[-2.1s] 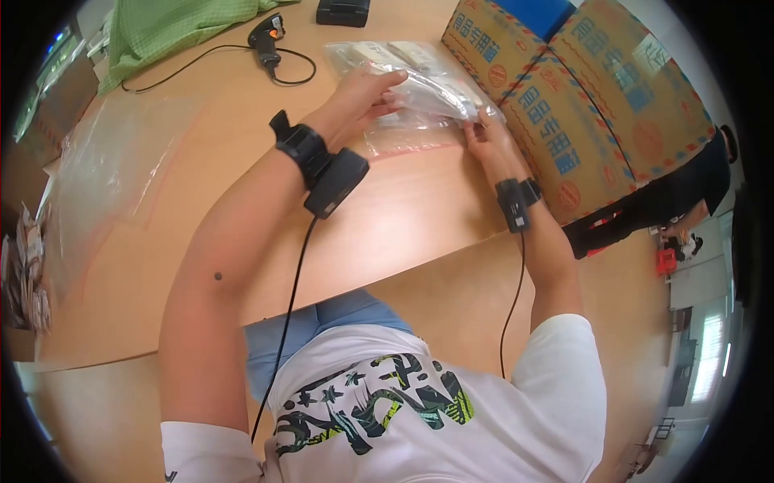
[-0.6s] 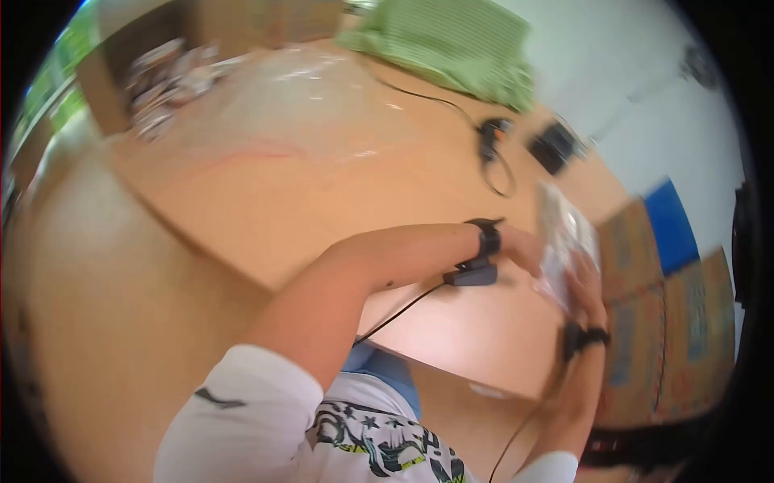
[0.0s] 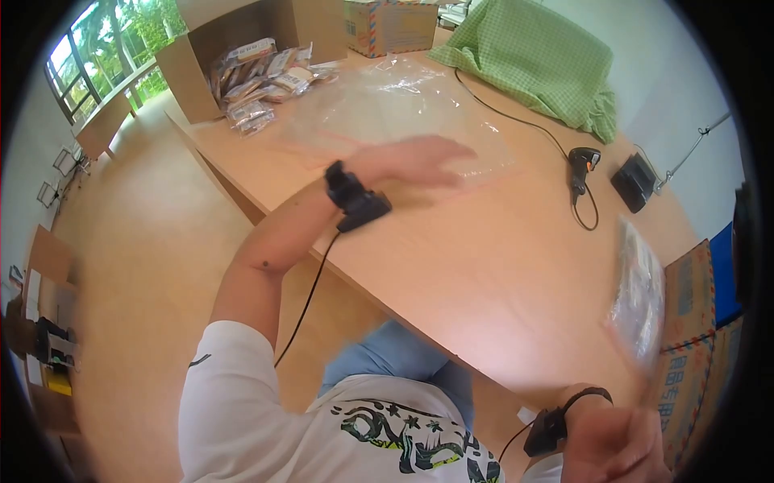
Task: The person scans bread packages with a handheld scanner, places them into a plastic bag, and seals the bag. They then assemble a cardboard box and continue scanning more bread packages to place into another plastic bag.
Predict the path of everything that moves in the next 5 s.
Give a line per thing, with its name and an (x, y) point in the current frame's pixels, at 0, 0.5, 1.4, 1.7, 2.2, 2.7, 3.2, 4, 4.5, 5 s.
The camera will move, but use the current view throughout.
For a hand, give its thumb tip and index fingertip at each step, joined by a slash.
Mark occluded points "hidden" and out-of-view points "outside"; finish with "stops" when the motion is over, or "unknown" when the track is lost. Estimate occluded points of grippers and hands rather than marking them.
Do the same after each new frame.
wrapped toast slice with green sticker: hidden hidden hidden hidden (505, 174) (506, 146) stops
wrapped toast slice: hidden hidden hidden hidden (494, 200) (476, 171) stops
wrapped toast slice: hidden hidden hidden hidden hidden hidden hidden hidden (313, 36) (482, 154)
wrapped toast slice: hidden hidden hidden hidden hidden hidden hidden hidden (326, 2) (481, 124)
left hand: (459, 185)/(469, 156) (262, 132)/(258, 90) (284, 102)/(282, 86) (227, 83)/(228, 71) (485, 209)/(510, 178) (301, 88)/(297, 62) (297, 97)/(305, 78) (292, 85)/(292, 63) (302, 37)/(297, 23) (448, 156)/(475, 131)

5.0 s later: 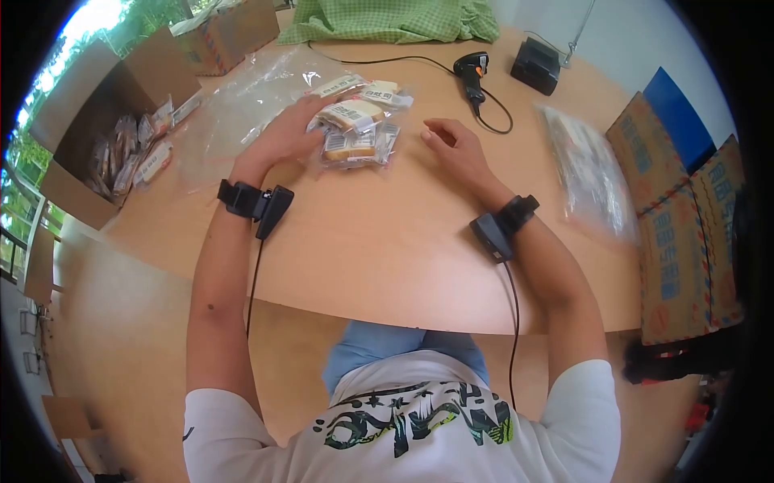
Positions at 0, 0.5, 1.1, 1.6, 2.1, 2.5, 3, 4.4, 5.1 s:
black handheld barcode scanner: (470, 71) (470, 71) (470, 71) (470, 71) (470, 71) (470, 71) (474, 68) (570, 96) (554, 110)
wrapped toast slice: (353, 115) (349, 108) (412, 75) (417, 83) (415, 83) (389, 97) (374, 108) (473, 176) (500, 193)
wrapped toast slice: (339, 87) (334, 85) (330, 88) (329, 80) (160, 125) (163, 125) hidden hidden hidden
left hand: (320, 135)/(336, 96) (286, 108)/(295, 74) (292, 109)/(290, 84) (315, 97)/(313, 92) (191, 87)/(194, 83) (371, 97)/(377, 79) (349, 111)/(353, 102) (441, 171)/(435, 137) (435, 229)/(470, 191)
right hand: (420, 138)/(426, 120) (359, 133)/(365, 110) (445, 88)/(438, 87) (451, 94)/(439, 95) (452, 93)/(438, 95) (419, 99)/(410, 96) (468, 76)/(482, 70) (563, 128)/(559, 117) (562, 160)/(561, 131)

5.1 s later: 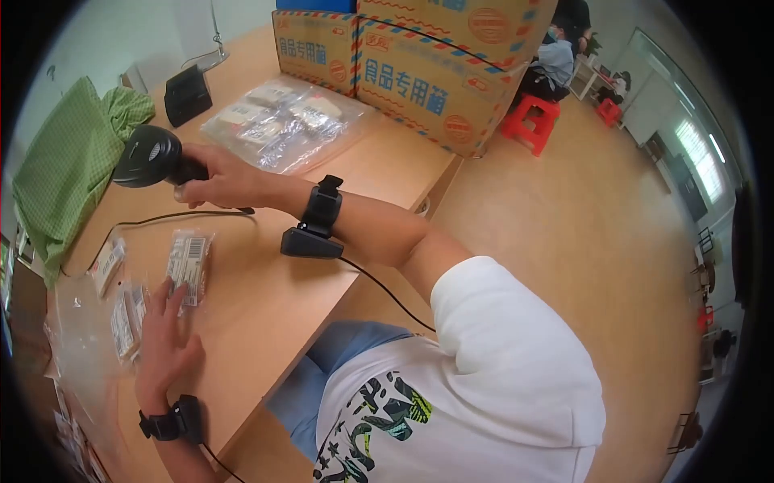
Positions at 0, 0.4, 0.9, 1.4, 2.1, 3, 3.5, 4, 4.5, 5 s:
black handheld barcode scanner: (155, 159) (156, 151) (161, 146) (158, 156) (163, 159) (167, 164) (162, 178) (159, 199) (169, 182) (145, 191)
wrapped toast slice: (187, 266) (187, 255) (156, 263) (177, 278) (177, 286) (177, 286) (177, 286) (177, 286) (182, 283) (148, 297)
left hand: (195, 334)/(179, 286) (172, 305)/(179, 284) (115, 268)/(117, 254) (140, 278)/(131, 268) (135, 278)/(126, 265) (330, 448)/(300, 448) (315, 434)/(288, 436) (199, 412)/(185, 388) (185, 304)/(167, 259) (128, 304)/(119, 277)
right hand: (177, 196)/(166, 171) (179, 192)/(168, 168) (180, 187)/(172, 167) (178, 195)/(170, 176) (183, 193)/(179, 183) (186, 189)/(171, 177) (183, 200)/(175, 190) (183, 220)/(180, 218) (201, 207)/(179, 202) (168, 212)/(162, 206)

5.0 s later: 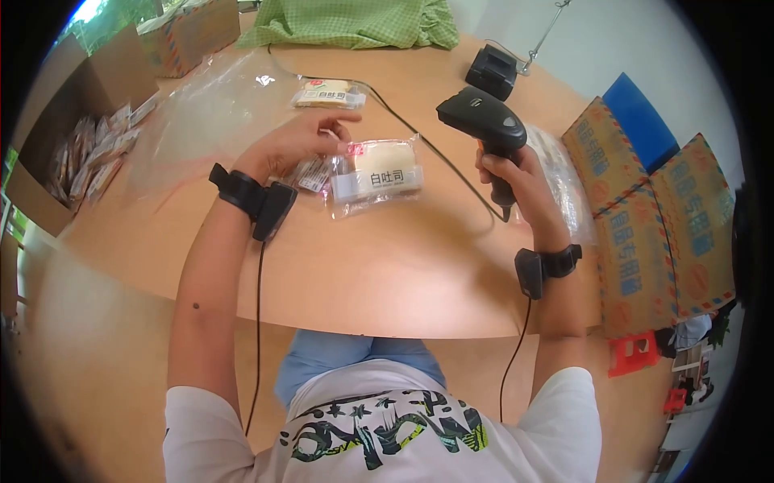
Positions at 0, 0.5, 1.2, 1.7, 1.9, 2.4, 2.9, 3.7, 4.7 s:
black handheld barcode scanner: (486, 123) (459, 148) (442, 159) (451, 151) (461, 146) (459, 148) stops
wrapped toast slice: (283, 150) (283, 150) (283, 150) (283, 150) (283, 150) (283, 146) (284, 108) (329, 117) (380, 116)
wrapped toast slice: (380, 171) (374, 188) (374, 140) (386, 157) (421, 184) stops
left hand: (347, 149)/(357, 122) (333, 166)/(333, 163) (346, 111)/(347, 108) (357, 130)/(361, 132) (329, 106)/(317, 99) (296, 156)/(273, 122) (278, 97)/(282, 100) (378, 110)/(388, 128) (360, 117)/(350, 101)
right hand: (486, 159)/(478, 146) (456, 178)/(458, 169) (431, 192)/(437, 172) (440, 182)/(447, 166) (449, 174)/(455, 160) (447, 178)/(454, 163) (445, 180)/(453, 162) (449, 180)/(456, 161) (440, 183)/(449, 164)

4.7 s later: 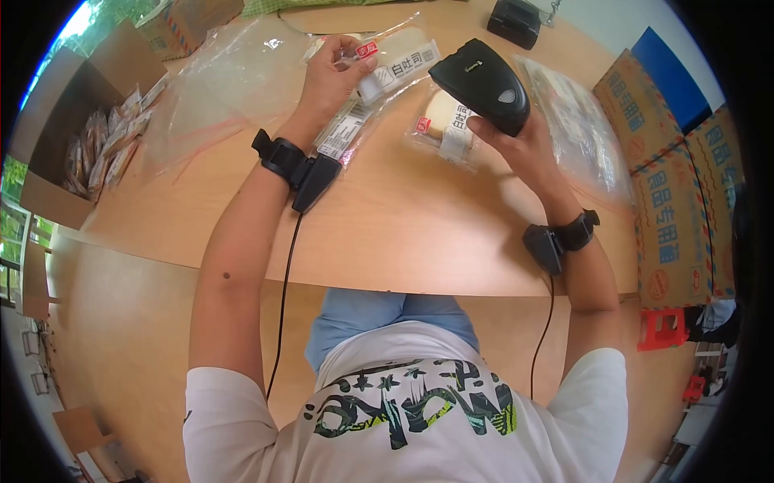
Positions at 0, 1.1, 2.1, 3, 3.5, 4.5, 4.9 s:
wrapped toast slice with green sticker: (340, 47) (340, 47) hidden (348, 43) (347, 20) (405, 35) (391, 31)
wrapped toast slice: (397, 58) (424, 70) stops
wrapped toast slice: (343, 130) (338, 92) (396, 81) (375, 138) stops
left hand: (375, 61)/(363, 47) (338, 79)/(336, 78) (373, 79)/(368, 51) (330, 57)/(306, 51) (334, 55)/(329, 43) (383, 70)/(376, 44) (370, 69)/(366, 45)
right hand: (468, 123)/(477, 104) (471, 119)/(478, 97) (465, 136)/(471, 114) (475, 121)/(481, 94) (472, 124)/(481, 83) (466, 122)/(471, 99) (471, 114)/(479, 88)

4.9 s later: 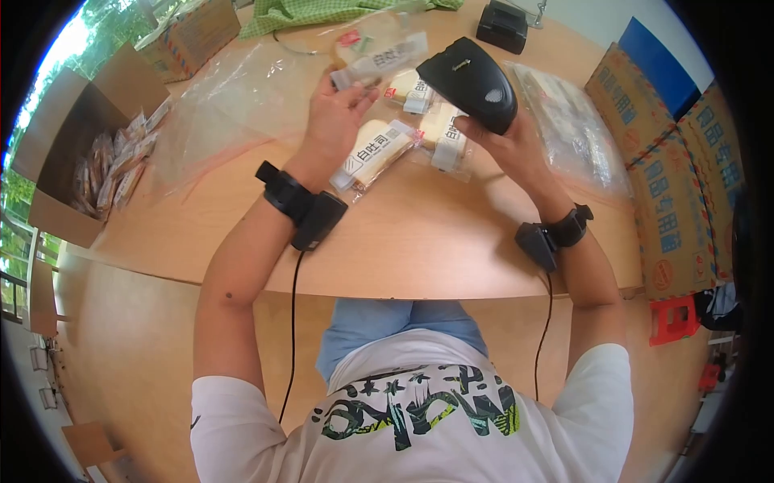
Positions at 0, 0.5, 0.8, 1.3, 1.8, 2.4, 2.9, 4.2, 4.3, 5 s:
black handheld barcode scanner: (470, 85) (435, 37) (429, 40) stops
wrapped toast slice with green sticker: (377, 51) (320, 83) (324, 81) (417, 84) (471, 117) (473, 116) (443, 145) (362, 240) (360, 235) (348, 209)
clear zip bag with red strip: (236, 109) (236, 109) (236, 109) (236, 109) (236, 109) (254, 103) (267, 116) (330, 199) (325, 195) (343, 229)
left hand: (361, 87)/(357, 64) (302, 96)/(307, 93) (309, 99)/(308, 89) (360, 99)/(369, 87) (410, 179)/(418, 141) (320, 117)/(311, 110) (305, 111)/(304, 110) (403, 262)/(403, 244) (411, 271)/(408, 249) (404, 319)/(416, 321)
right hand: (457, 123)/(463, 98) (449, 56)/(448, 33) (436, 59)/(436, 38) (460, 72)/(428, 80) (506, 116)/(485, 116) (498, 110)/(483, 112) (465, 145)/(453, 142) (415, 291)/(393, 235) (409, 290)/(387, 233) (372, 250)/(360, 197)

